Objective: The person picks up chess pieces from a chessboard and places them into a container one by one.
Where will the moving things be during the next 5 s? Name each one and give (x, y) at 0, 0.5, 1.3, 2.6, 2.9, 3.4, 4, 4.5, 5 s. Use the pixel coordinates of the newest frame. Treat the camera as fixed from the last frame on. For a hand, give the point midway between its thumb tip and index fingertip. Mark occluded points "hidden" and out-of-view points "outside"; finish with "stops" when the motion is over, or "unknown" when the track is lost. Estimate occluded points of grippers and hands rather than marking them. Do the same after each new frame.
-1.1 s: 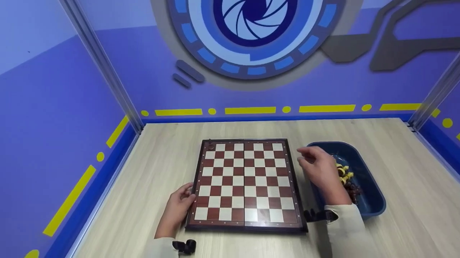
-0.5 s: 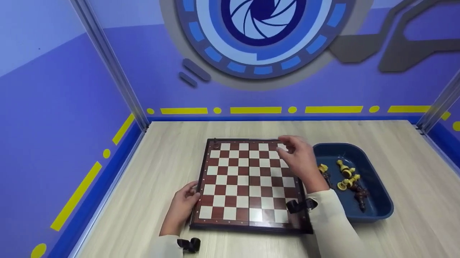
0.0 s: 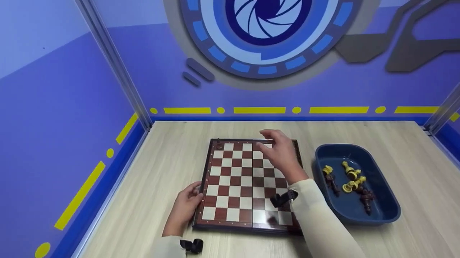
dark brown chess piece: (219, 144) (219, 144) (219, 144) (218, 143) (218, 143) (220, 140) (229, 145) (236, 145) (244, 147)
right hand: (261, 140) (246, 138) (231, 138) (219, 143) (220, 143) (220, 139) (229, 142) (235, 142) (243, 145)

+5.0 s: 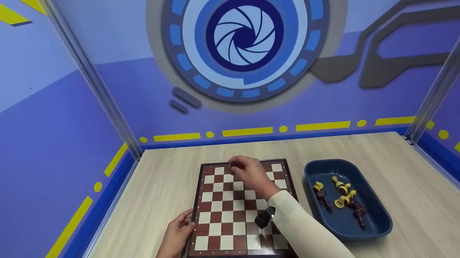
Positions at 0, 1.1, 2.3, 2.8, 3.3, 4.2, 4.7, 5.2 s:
dark brown chess piece: (233, 170) (255, 176) (286, 171) (301, 168) (316, 168) hidden hidden hidden
right hand: (232, 168) (255, 173) (287, 171) (303, 166) (318, 167) (331, 171) stops

